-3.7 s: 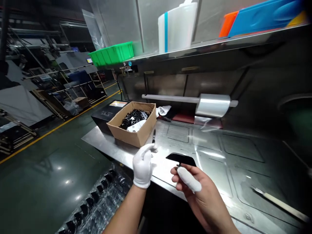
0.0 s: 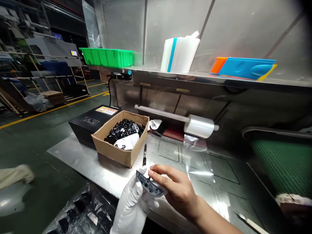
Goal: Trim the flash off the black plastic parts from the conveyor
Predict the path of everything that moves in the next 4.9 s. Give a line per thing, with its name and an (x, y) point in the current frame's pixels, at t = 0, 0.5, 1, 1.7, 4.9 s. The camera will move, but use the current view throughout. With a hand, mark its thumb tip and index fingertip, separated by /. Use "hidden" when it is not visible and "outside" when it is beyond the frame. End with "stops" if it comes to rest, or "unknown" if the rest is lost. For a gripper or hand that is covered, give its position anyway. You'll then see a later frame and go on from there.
glossy black plastic part: (149, 184) (159, 205) (147, 187) (112, 194) (90, 124)
left hand: (141, 180)/(147, 171) (167, 215)/(170, 204) (158, 197)/(159, 193) (106, 196)/(115, 180) (92, 120)/(89, 124)
right hand: (159, 180)/(149, 173) (160, 199)/(161, 198) (160, 189)/(155, 187) (128, 167)/(118, 165) unknown

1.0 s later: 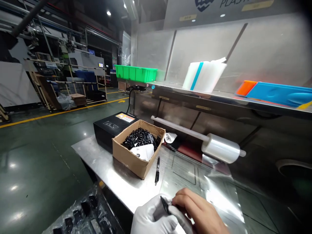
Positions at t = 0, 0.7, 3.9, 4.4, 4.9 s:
glossy black plastic part: (164, 205) (131, 203) (109, 128) stops
left hand: (178, 219)/(177, 215) (126, 204)/(134, 189) (112, 125)/(108, 128) (107, 125)/(103, 127) (111, 127)/(112, 125)
right hand: (178, 212)/(173, 207) (150, 178)/(142, 174) unknown

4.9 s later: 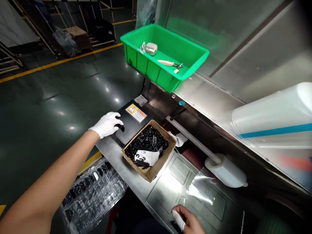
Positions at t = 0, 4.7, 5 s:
right hand: (172, 211)/(174, 218) (167, 215)/(165, 217) (176, 223)/(173, 219)

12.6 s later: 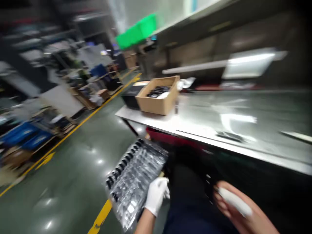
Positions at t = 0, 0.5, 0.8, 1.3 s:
glossy black plastic part: hidden (212, 179) (217, 172) (229, 168)
left hand: (168, 178)/(170, 179) (200, 170)/(217, 173) (211, 166)/(222, 165) (219, 160)/(233, 160)
right hand: (217, 185)/(218, 195) (225, 181)/(230, 185) (227, 169)/(232, 173) (241, 164)/(240, 171)

